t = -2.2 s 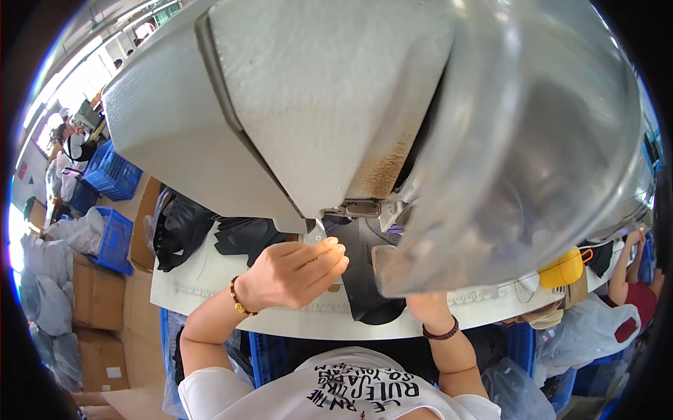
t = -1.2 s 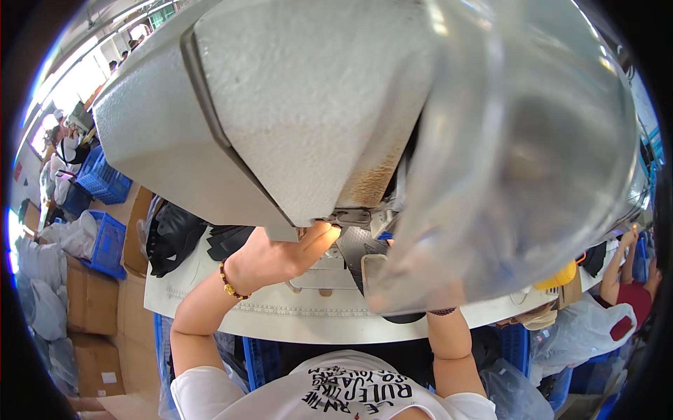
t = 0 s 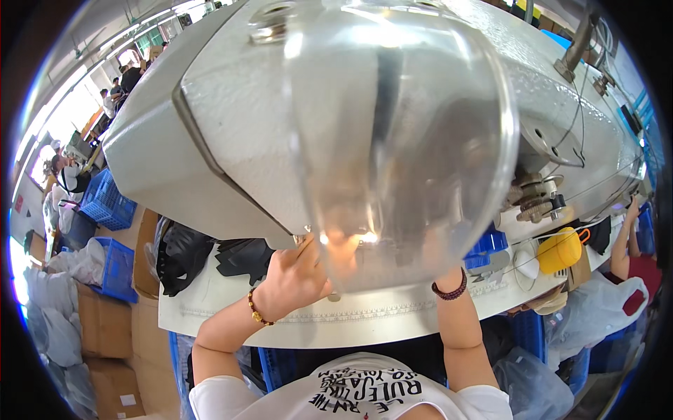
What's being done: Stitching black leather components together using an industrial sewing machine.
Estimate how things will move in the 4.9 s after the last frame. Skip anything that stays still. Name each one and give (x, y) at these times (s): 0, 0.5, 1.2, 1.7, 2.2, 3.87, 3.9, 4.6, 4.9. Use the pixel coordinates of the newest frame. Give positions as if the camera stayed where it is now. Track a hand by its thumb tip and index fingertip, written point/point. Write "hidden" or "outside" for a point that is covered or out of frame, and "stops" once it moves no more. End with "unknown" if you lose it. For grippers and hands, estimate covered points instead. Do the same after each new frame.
black leather shoe upper: hidden hidden hidden hidden (477, 345) (354, 270) (355, 269) (351, 272) (352, 277)
black leather overlay piece: hidden hidden hidden hidden (265, 237) (298, 266) (309, 261) (270, 278) (258, 283)
left hand: (326, 260)/(332, 249) (301, 163)/(297, 160) (192, 292)/(190, 292) (228, 222)/(222, 212) (272, 246)/(259, 233) (296, 269)/(299, 250) (305, 273)/(314, 254) (328, 273)/(343, 254) (326, 271)/(342, 250)
right hand: (390, 254)/(382, 231) (405, 232)/(402, 221) (443, 266)/(435, 251) (505, 299)/(505, 288) (485, 358)/(501, 334) (391, 283)/(360, 263) (391, 284)/(358, 263) (375, 282)/(370, 276) (375, 278)/(369, 273)

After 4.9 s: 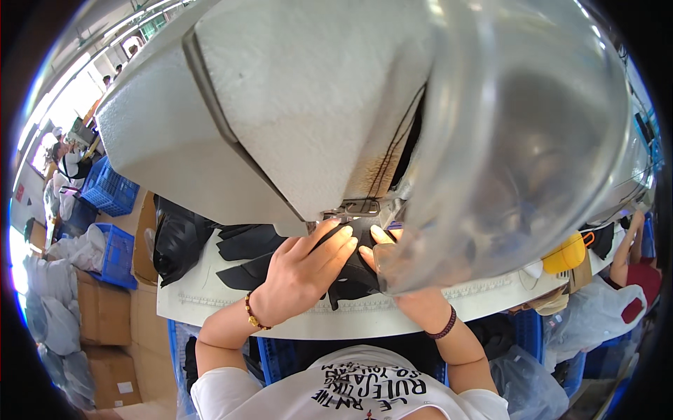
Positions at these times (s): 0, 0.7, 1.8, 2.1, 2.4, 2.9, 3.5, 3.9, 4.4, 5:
black leather shoe upper: (357, 268) (358, 259) (351, 264) (355, 262) (363, 258) (376, 260) (370, 263) (369, 276) (369, 263) (368, 269)
black leather overlay piece: (261, 271) (265, 250) (326, 241) (322, 238) (325, 237) (332, 230) (328, 233) (325, 247) (330, 234) (327, 236)
left hand: (332, 261)/(349, 239) (327, 250)/(346, 231) (320, 251)/(338, 236) (325, 252)/(340, 236) (332, 254)/(344, 236) (344, 258)/(350, 235) (331, 273)/(343, 254) (341, 281)/(350, 264) (343, 267)/(354, 251) (337, 283)/(353, 264)
right hand: (381, 270)/(375, 264) (384, 269)/(376, 262) (395, 264)/(379, 253) (393, 255)/(375, 238) (392, 246)/(387, 225) (406, 211)/(379, 204) (378, 274)/(384, 249) (371, 282)/(380, 256) (379, 276)/(386, 254) (384, 262)/(381, 242)

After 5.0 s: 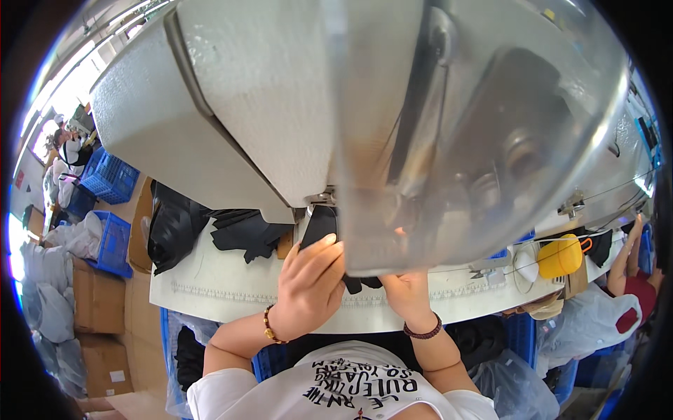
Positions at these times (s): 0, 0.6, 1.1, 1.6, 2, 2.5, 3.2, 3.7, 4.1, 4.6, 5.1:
black leather shoe upper: (361, 262) (363, 250) (365, 240) (358, 244) hidden hidden (343, 240) (349, 242) (348, 248) stops
black leather overlay piece: (321, 228) (322, 231) (318, 225) (334, 230) hidden hidden hidden hidden hidden hidden hidden
left hand: (329, 276)/(346, 257) (338, 274)/(349, 255) (337, 254)/(352, 234) (328, 245)/(346, 217) (325, 253)/(333, 238) (345, 252)/(359, 231) (309, 229)/(333, 223) (308, 228)/(328, 213) (322, 234)/(336, 218) (326, 236)/(335, 223) (330, 238)/(333, 219)
right hand: (377, 257)/(375, 236) (372, 262)/(376, 244) (373, 249)/(377, 239) (368, 247)/(367, 234) (356, 253)/(348, 247) (405, 232)/(402, 217) (381, 266)/(376, 250) (366, 266)/(373, 245) (368, 264)/(367, 237) (361, 266)/(367, 245) (367, 247)/(366, 220)

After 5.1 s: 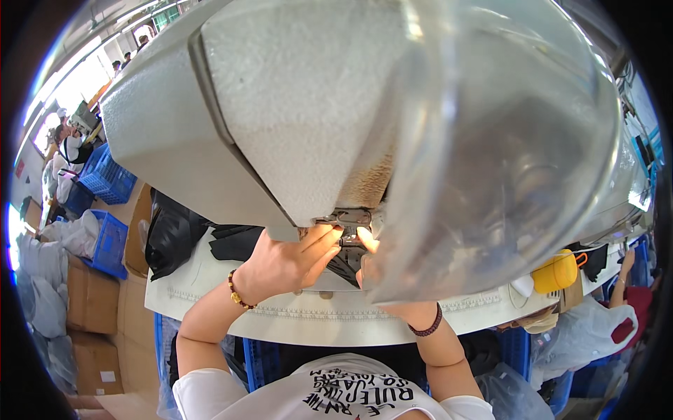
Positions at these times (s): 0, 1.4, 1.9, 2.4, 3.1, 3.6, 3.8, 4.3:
black leather overlay piece: hidden hidden hidden hidden (310, 317) (348, 320) (314, 296) (335, 318)
left hand: (328, 253)/(332, 235) (308, 250)/(326, 241) (326, 266)/(338, 251) (330, 264)/(336, 258) (322, 271)/(328, 246) (342, 286)/(345, 258) (335, 264)/(339, 250) (328, 276)/(344, 265)
right hand: (364, 262)/(364, 237) (395, 232)/(381, 210) (390, 231)/(378, 208) (389, 229)/(378, 205) (372, 274)/(360, 256) (383, 267)/(374, 247) (377, 263)/(364, 248) (378, 263)/(361, 247)

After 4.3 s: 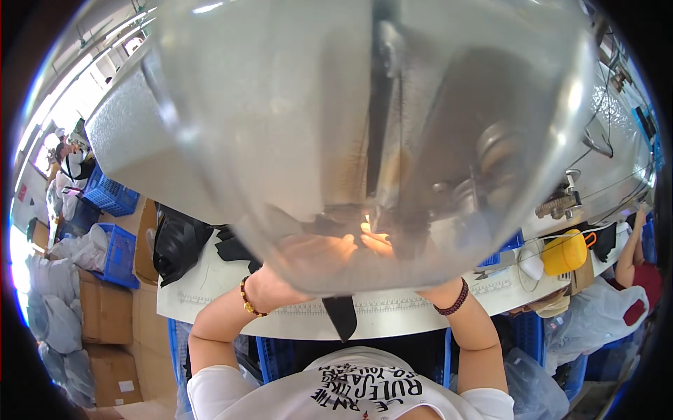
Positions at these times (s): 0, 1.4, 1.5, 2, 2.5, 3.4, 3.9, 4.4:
black leather shoe upper: hidden (369, 260) (369, 260) (345, 249) hidden hidden hidden (358, 239)
black leather overlay piece: (340, 311) (347, 292) (340, 289) (315, 275) (320, 258) (304, 256) (296, 254) (295, 250)
left hand: (331, 269)/(345, 257) (327, 259)/(344, 241) (323, 254)/(343, 237) (315, 248)/(336, 234) (326, 301)/(336, 238) (335, 265)/(337, 252) (346, 271)/(343, 262) (340, 265)/(344, 238)
right hand: (381, 253)/(362, 239) (388, 253)/(374, 236) (383, 254)/(371, 239) (370, 272)/(365, 250) (366, 279)/(362, 263) (360, 284)/(349, 269) (381, 256)/(370, 241) (382, 251)/(370, 240)

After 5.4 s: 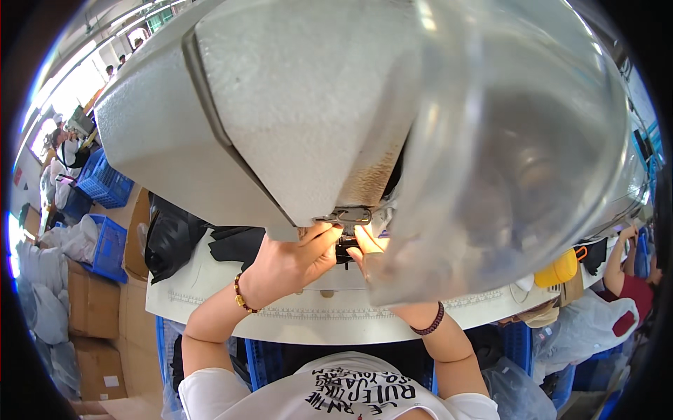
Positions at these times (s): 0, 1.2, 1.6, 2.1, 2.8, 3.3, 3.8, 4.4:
black leather shoe upper: (346, 250) (351, 264) (357, 257) (354, 251) (362, 251) (356, 233) (338, 247) (317, 263)
black leather overlay piece: hidden (324, 281) (344, 283) (357, 280) (341, 266) (328, 248) (314, 255) (298, 264)
left hand: (323, 251)/(332, 234) (310, 255)/(333, 238) (323, 256)/(341, 240) (318, 264)/(340, 238) (341, 290)/(348, 250) (323, 271)/(330, 231) (332, 274)/(344, 263) (360, 278)/(375, 261)
right hand: (358, 252)/(359, 232) (368, 264)/(368, 240) (369, 257)/(369, 247) (378, 255)/(378, 235) (377, 258)/(369, 246) (395, 249)/(385, 237) (381, 261)/(372, 253) (389, 254)/(384, 238)

